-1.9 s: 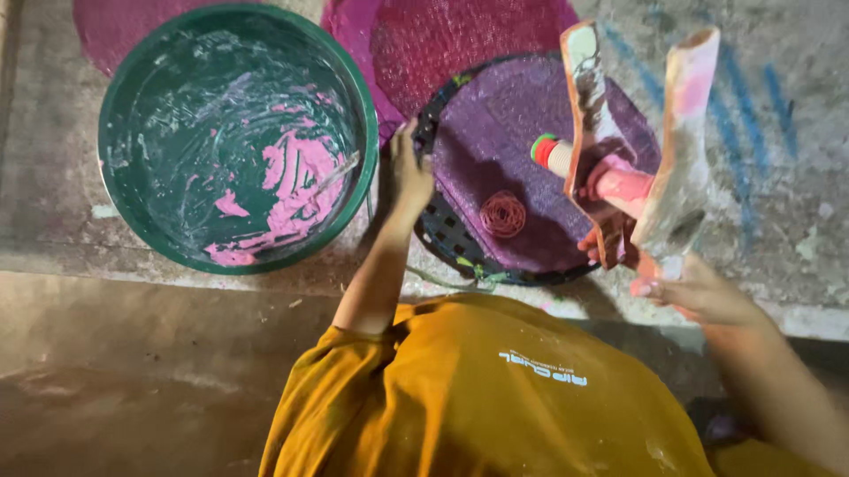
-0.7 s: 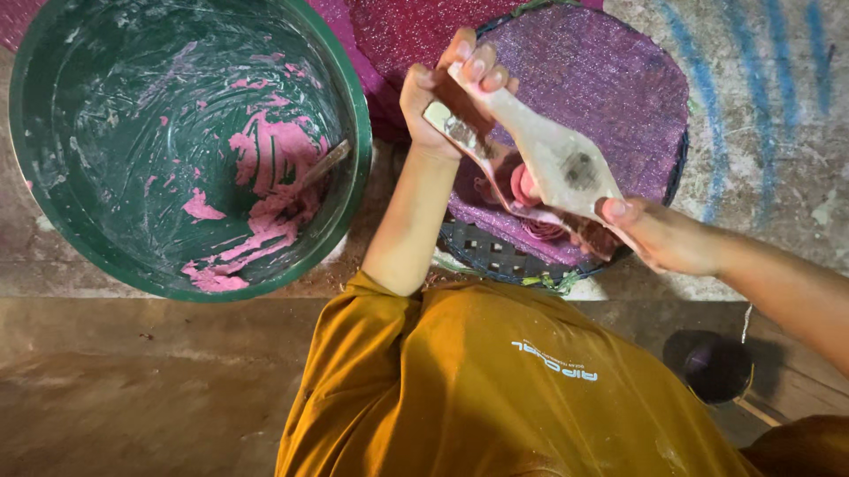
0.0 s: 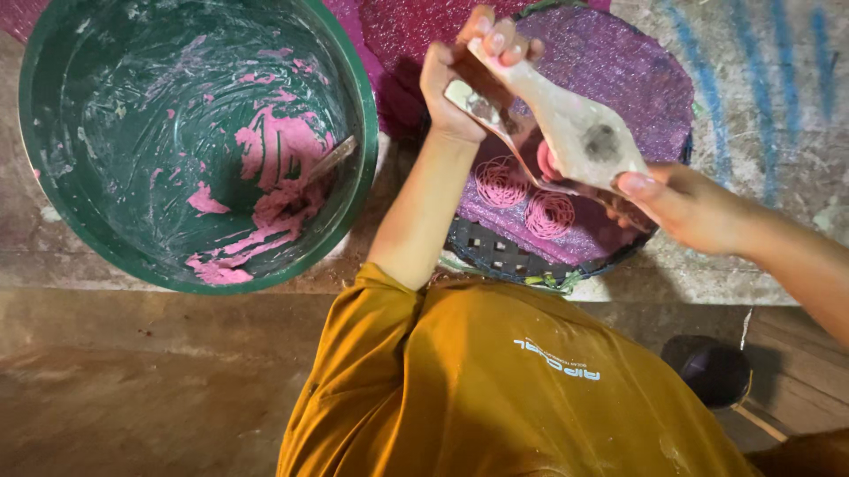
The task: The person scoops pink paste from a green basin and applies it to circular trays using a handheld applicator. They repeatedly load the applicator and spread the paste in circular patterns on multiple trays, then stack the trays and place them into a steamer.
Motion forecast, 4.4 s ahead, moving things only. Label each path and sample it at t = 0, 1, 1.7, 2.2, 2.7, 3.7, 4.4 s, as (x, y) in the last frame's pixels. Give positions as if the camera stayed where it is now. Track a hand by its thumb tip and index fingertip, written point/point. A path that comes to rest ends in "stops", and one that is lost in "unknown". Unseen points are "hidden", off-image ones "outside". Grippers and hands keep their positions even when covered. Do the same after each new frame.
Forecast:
wooden hand press applicator: (570, 143) (548, 158) (528, 77) (538, 66) (567, 33) (547, 8) outside
left hand: (450, 50)/(478, 38) (396, 60)/(479, 4) outside outside (451, 95)/(444, 55) outside outside
right hand: (628, 179)/(613, 212) (618, 165)/(576, 186) (589, 97)/(583, 143) (598, 74)/(585, 115) (614, 65)/(589, 100) (602, 26)/(603, 68) (611, 23)/(602, 54)

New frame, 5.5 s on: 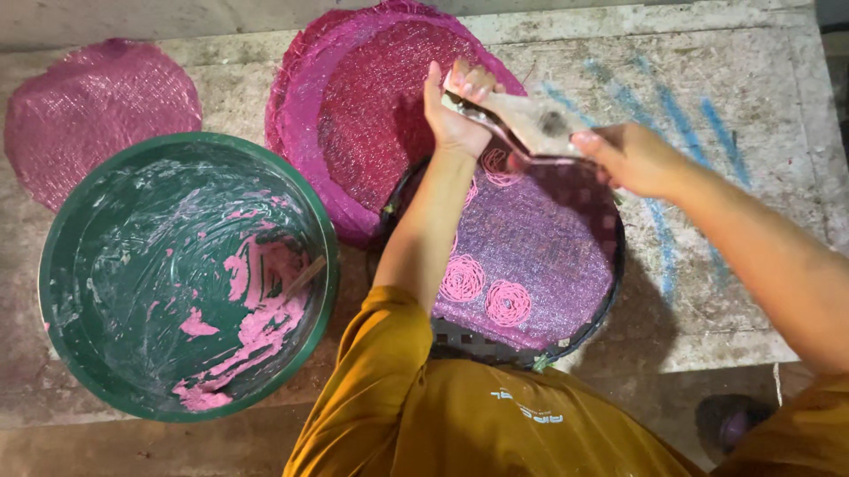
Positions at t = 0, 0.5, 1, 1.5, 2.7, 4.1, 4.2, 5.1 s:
wooden hand press applicator: (533, 130) (538, 111) (555, 92) (582, 153) (602, 153) outside outside (126, 321)
paste-covered metal fork: (300, 282) (300, 282) (300, 282) (300, 282) (300, 282) hidden hidden (278, 291)
left hand: (428, 59)/(452, 83) (434, 53)/(460, 67) (478, 98)/(493, 105) (492, 62)/(505, 88) (515, 112)/(551, 138) outside outside (157, 339)/(115, 329)
right hand: (573, 139)/(585, 169) (582, 123)/(590, 131) (599, 118)/(606, 145) (626, 164)/(626, 191) (651, 169)/(654, 205) (397, 476)/(418, 416) (373, 473)/(392, 416) (337, 274)/(338, 255)

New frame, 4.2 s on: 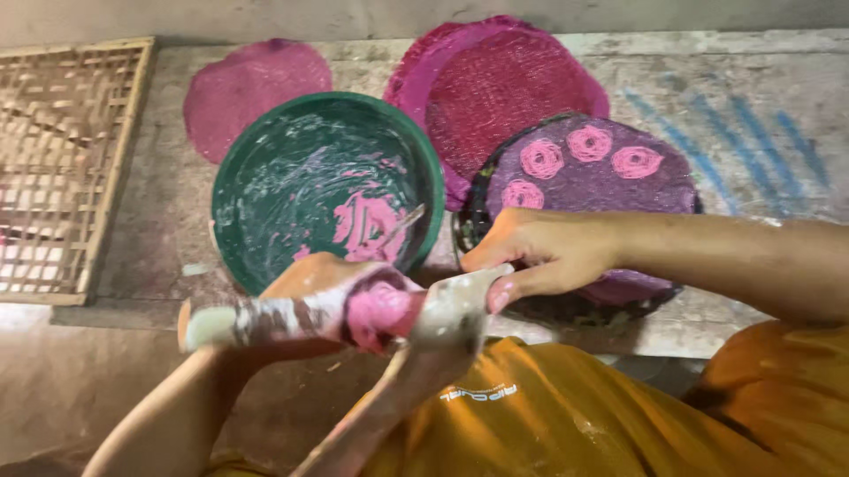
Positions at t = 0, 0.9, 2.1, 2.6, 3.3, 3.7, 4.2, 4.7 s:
wooden hand press applicator: (391, 315) (263, 237) (278, 232) (268, 236) (270, 231) (268, 227) (261, 222) (318, 213)
paste-covered metal fork: hidden (375, 241) (386, 269) (348, 280) (338, 263) (375, 252) (357, 247) (354, 210)
left hand: (361, 353)/(386, 344) (283, 257)/(255, 243) (296, 247)/(285, 240) (289, 246)/(261, 235) (292, 245)/(264, 234) (290, 241)/(263, 231) (282, 236)/(255, 224) (331, 225)/(306, 197)
right hand: (505, 306)/(511, 288) (420, 245)/(421, 230) (447, 272)/(441, 267) (411, 299)/(393, 287) (388, 273)/(374, 267) (425, 244)/(400, 244) (411, 249)/(386, 246) (433, 192)/(409, 183)

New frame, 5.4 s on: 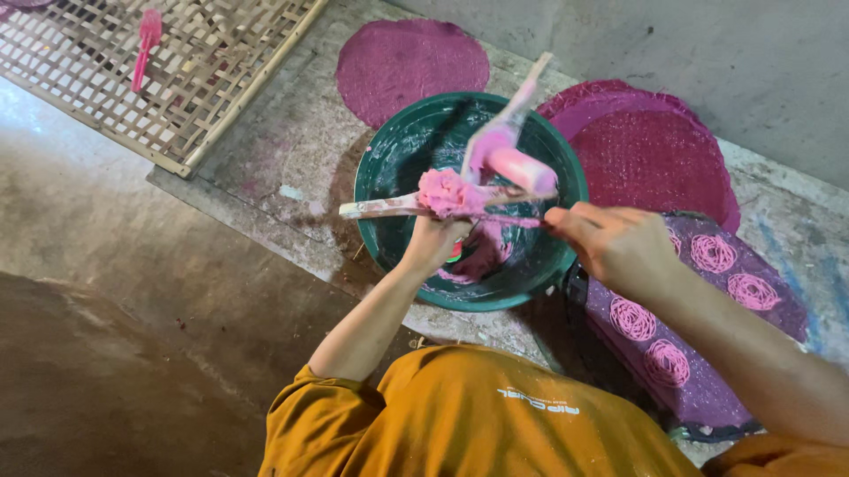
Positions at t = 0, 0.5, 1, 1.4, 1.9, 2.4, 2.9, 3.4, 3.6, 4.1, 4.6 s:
wooden hand press applicator: (467, 183) (465, 197) (425, 166) (435, 170) (470, 225) (469, 215) (436, 189) (418, 180) (411, 171) (404, 160) (608, 262)
paste-covered metal fork: (515, 220) (498, 223) (476, 233) (478, 222) (474, 218) (469, 213) (464, 207) (450, 145) (450, 226) (456, 231) hidden
left hand: (467, 220)/(465, 208) (471, 227)/(459, 196) (440, 181)/(430, 153) (445, 189)/(438, 150) (475, 255)/(471, 203) (474, 244)/(472, 195) (451, 213)/(438, 169) (432, 192)/(409, 162) (424, 182)/(403, 145) (410, 173)/(377, 131) (543, 311)/(558, 292)
right hand: (574, 236)/(558, 218) (533, 237)/(522, 228) (518, 259)/(505, 236) (515, 243)/(506, 218) (506, 252)/(502, 243) (495, 239)/(494, 233) (517, 227)/(513, 217) (499, 193)/(486, 163) (486, 247)/(472, 219) (490, 251)/(478, 228) (694, 270)/(679, 194)

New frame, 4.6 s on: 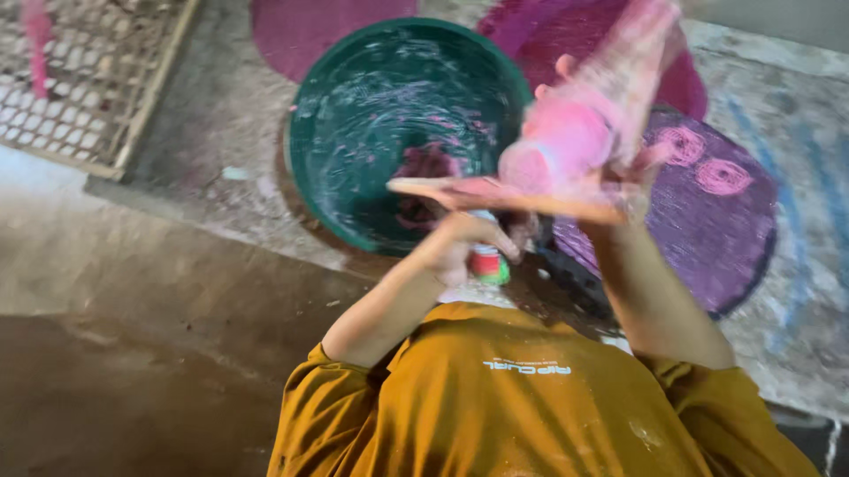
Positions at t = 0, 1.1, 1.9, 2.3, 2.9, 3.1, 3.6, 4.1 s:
wooden hand press applicator: (550, 172) (740, 227) (705, 171) (714, 166) (725, 159) (766, 160) (755, 208) (748, 195)
left hand: (499, 238)/(511, 216) (668, 166)/(733, 119) (626, 89)/(643, 86) (636, 83)/(655, 81) (621, 173)/(631, 155) (611, 196)/(637, 173) (678, 136)/(709, 118) (691, 95)/(713, 107)
right hand: (630, 161)/(612, 80) (815, 277)/(717, 296) (753, 206)/(725, 257) (760, 201)/(741, 252) (770, 194)/(731, 220) (808, 202)/(748, 219) (819, 259)/(745, 273) (796, 234)/(758, 285)

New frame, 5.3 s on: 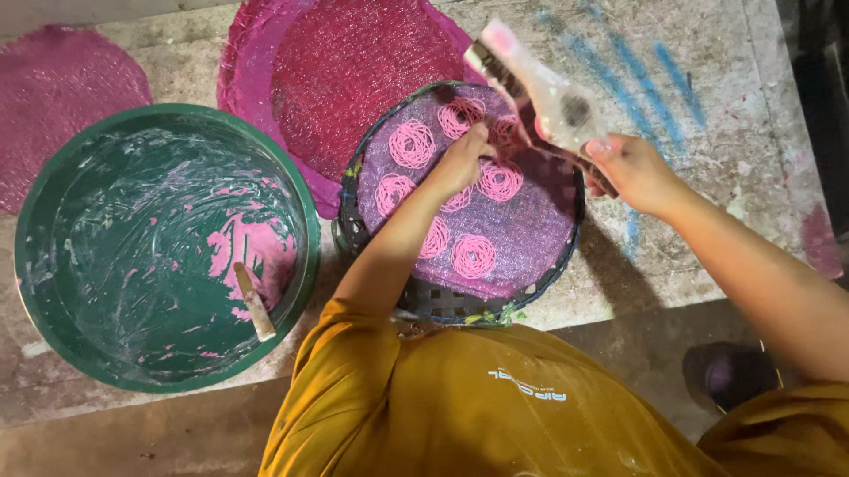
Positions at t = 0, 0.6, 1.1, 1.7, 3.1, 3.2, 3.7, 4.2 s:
wooden hand press applicator: (554, 117) (544, 190) (535, 182) (549, 176) (568, 150) (582, 144) (592, 122) (709, 180)
dark red round mesh sheet: (361, 73) (361, 73) (361, 73) (361, 73) (361, 73) (361, 73) (361, 73) (364, 54)
left hand: (482, 135)/(483, 120) (438, 104)/(466, 128) (435, 103)/(462, 127) (484, 129)/(520, 151) (474, 72)/(497, 93) (482, 69)/(507, 87) (521, 106)/(541, 129) (332, 77)/(315, 67)
right hand: (597, 143)/(591, 171) (591, 212)/(595, 252) (584, 208)/(592, 241) (593, 207)/(604, 234) (610, 168)/(622, 202) (624, 164)/(634, 189) (633, 155)/(642, 182) (715, 247)/(674, 243)

